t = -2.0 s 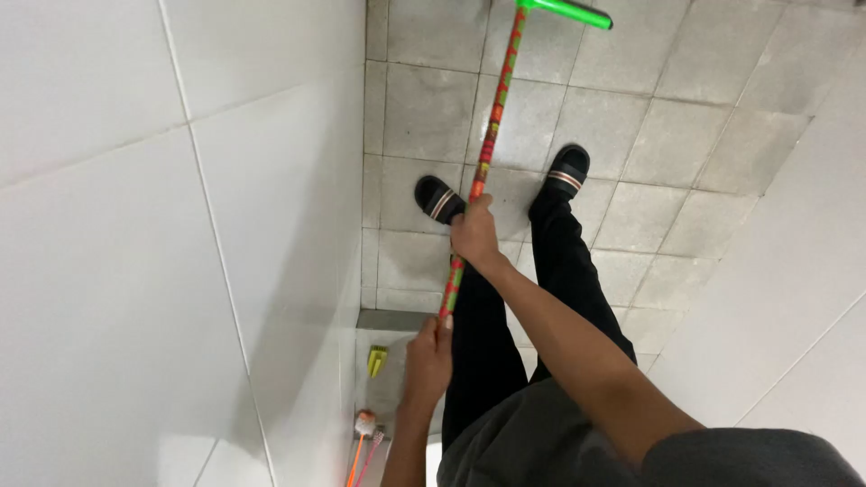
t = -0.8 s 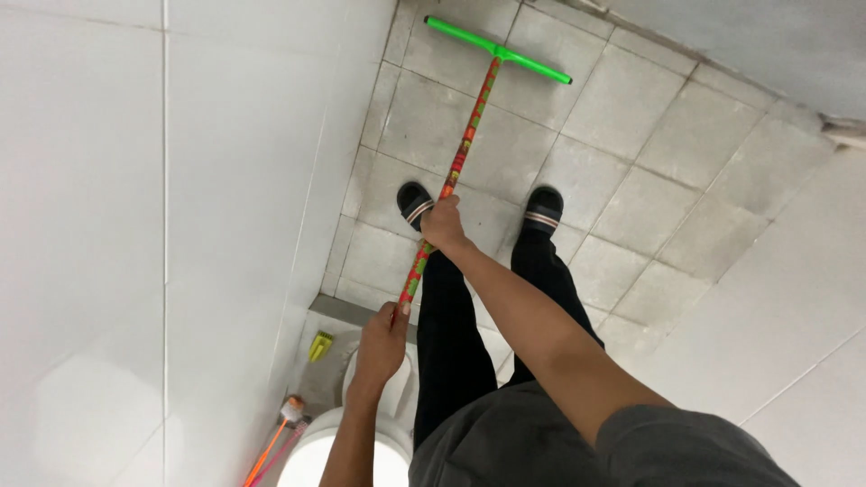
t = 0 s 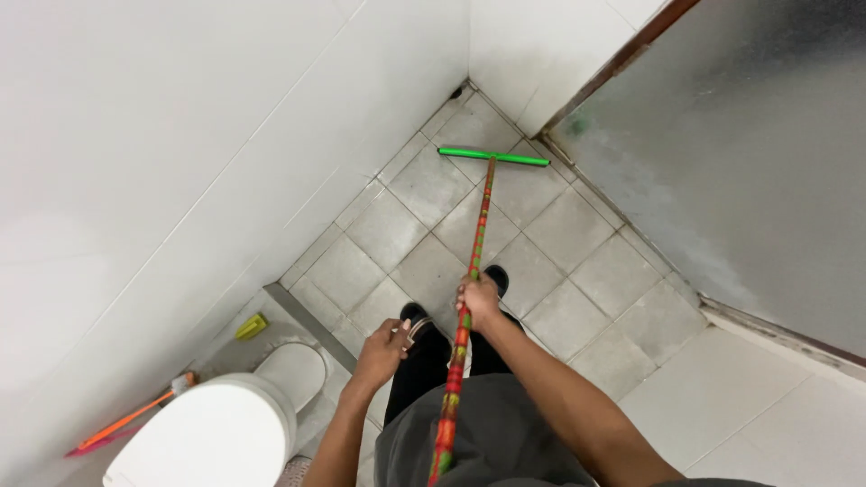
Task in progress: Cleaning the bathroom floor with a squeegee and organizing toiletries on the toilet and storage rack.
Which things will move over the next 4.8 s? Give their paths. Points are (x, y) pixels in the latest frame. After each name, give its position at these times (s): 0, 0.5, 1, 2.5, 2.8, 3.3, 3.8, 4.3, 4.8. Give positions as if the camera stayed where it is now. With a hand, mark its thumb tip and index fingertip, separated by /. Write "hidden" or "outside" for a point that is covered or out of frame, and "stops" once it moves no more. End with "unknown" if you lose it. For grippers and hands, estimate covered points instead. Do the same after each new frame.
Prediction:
green squeegee with red patterned handle: (480, 233) (472, 270) (438, 343) (487, 482) (491, 475) (473, 408) (423, 270) (369, 254) (392, 221)
left hand: (408, 323)/(405, 328) (352, 454)/(356, 473) (345, 382)/(343, 377) (388, 446)/(383, 441) (371, 471)/(368, 464) (347, 463)/(343, 459) (321, 367)/(328, 360) (301, 400)/(301, 384) (316, 354)/(323, 357)
right hand: (462, 277)/(463, 276) (496, 335)/(502, 338) (480, 457)/(486, 436) outside outside outside/(490, 469) (419, 339)/(423, 332) (341, 328)/(340, 324) (357, 285)/(356, 282)

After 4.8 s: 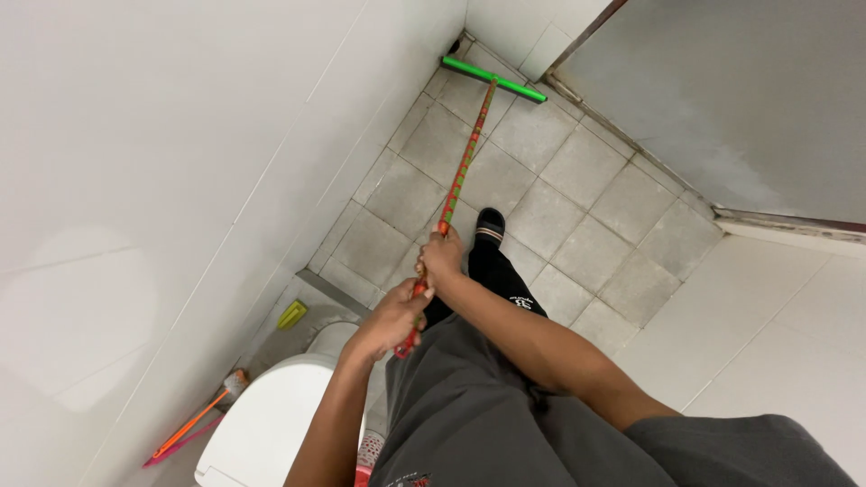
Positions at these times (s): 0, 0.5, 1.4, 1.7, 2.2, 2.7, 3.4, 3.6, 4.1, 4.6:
green squeegee with red patterned handle: (467, 158) (544, 196) (601, 111) (619, 103) (601, 94) (614, 98) (625, 96) stops
left hand: (428, 290)/(429, 295) (464, 273)/(452, 268) (613, 216)/(599, 226) (613, 209)/(590, 215) (611, 213)/(582, 220) (614, 212)/(585, 220) (613, 218)/(584, 222) (612, 230)/(584, 238) (619, 222)/(591, 228) (619, 225)/(591, 230)
right hand: (432, 231)/(431, 228) (605, 300)/(606, 283) (685, 165)/(674, 170) (719, 164)/(704, 169) (683, 144)/(671, 148) (699, 150)/(692, 161) (725, 146)/(709, 149) (723, 135)/(704, 134) (733, 135)/(710, 135) (735, 143)/(715, 136)

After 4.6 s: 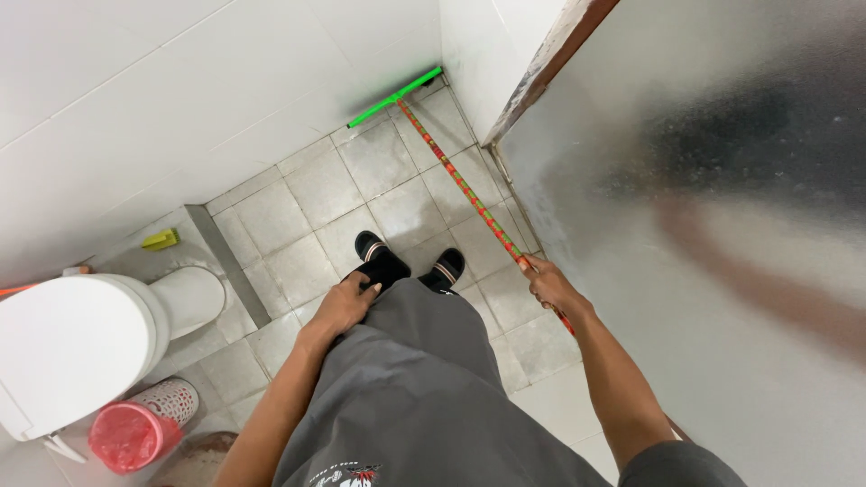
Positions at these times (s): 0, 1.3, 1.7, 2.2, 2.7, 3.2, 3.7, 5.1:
green squeegee with red patterned handle: (459, 179) (445, 177) (439, 184) (442, 191) (420, 185) (399, 178) (390, 200) (467, 212)
left hand: (377, 286)/(365, 280) (389, 274)/(383, 276) (430, 282)/(422, 276) (395, 285)/(390, 288) (445, 282)/(442, 284) (415, 271)/(414, 273) (346, 255)/(349, 260) (388, 284)/(389, 290)
right hand: (520, 267)/(521, 255) (494, 255)/(488, 257) (497, 269)/(496, 258) (496, 274)/(492, 268) (458, 269)/(452, 266) (425, 248)/(424, 250) (413, 273)/(413, 274) (510, 280)/(507, 276)

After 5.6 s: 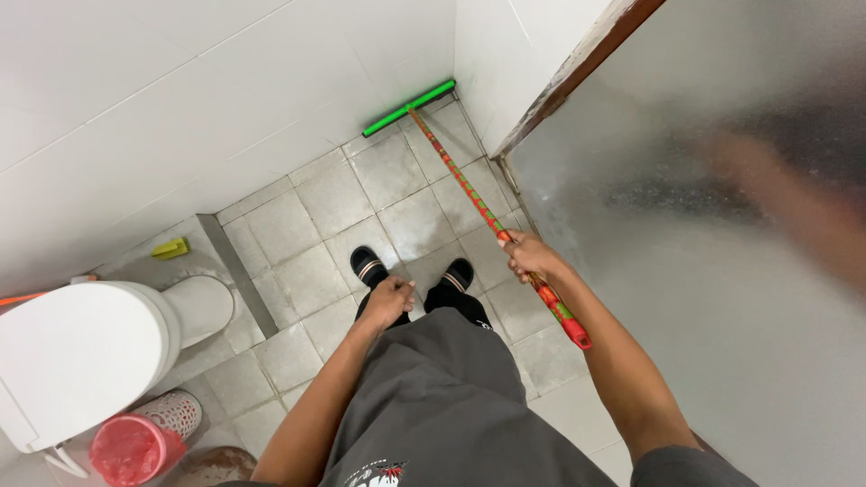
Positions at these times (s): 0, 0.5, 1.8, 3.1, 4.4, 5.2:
green squeegee with red patterned handle: (472, 193) (445, 205) (366, 204) (489, 145) (407, 197) (406, 236)
left hand: (412, 284)/(410, 289) (396, 281)/(396, 285) (411, 210)/(412, 220) (531, 163)/(532, 177) (441, 237)/(445, 248) (385, 240)/(390, 242)
right hand: (499, 244)/(495, 242) (472, 260)/(470, 254) (396, 233)/(403, 233) (547, 178)/(542, 172) (437, 275)/(446, 255) (407, 302)/(424, 283)

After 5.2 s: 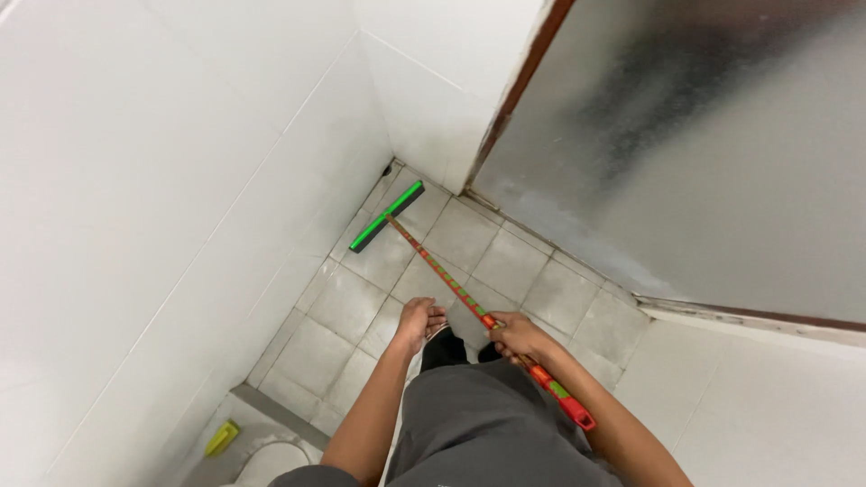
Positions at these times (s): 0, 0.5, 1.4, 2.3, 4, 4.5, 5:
green squeegee with red patterned handle: (451, 281) (520, 322) (658, 438) outside hidden hidden outside
door with brown wood and gray metal faces: (690, 156) (690, 156) (690, 156) (690, 156) (856, 76) (820, 103) (825, 151)
left hand: (431, 298)/(435, 298) (501, 325)/(494, 310) (547, 386)/(543, 385) (646, 363)/(640, 362) outside outside outside
right hand: (487, 334)/(487, 312) (561, 385)/(550, 355) outside/(671, 481) outside unknown

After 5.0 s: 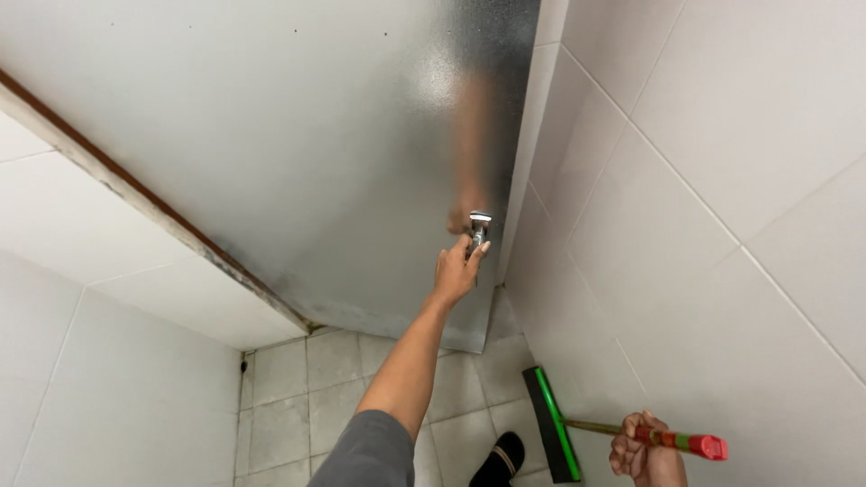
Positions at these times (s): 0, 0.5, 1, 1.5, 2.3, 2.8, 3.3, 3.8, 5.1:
green squeegee with red patterned handle: (616, 430) (584, 471) (538, 479) (515, 475) (469, 368) (429, 314) (387, 259) (329, 176) (338, 98)
door with brown wood and gray metal faces: (325, 149) (284, 225) (137, 335) outside (48, 438) (92, 425) (98, 456) (98, 456) hidden
left hand: (485, 244)/(468, 253) (423, 385)/(407, 402) outside outside outside outside (312, 476)/outside (261, 348)/(268, 360) (346, 110)/(355, 112)
right hand: (647, 413)/(631, 439) (603, 439)/(590, 469) (537, 442)/(527, 467) (519, 441)/(508, 463) (478, 340)/(465, 361) (453, 288)/(439, 320) (401, 237)/(399, 273) (340, 143)/(339, 184) (326, 71)/(328, 90)

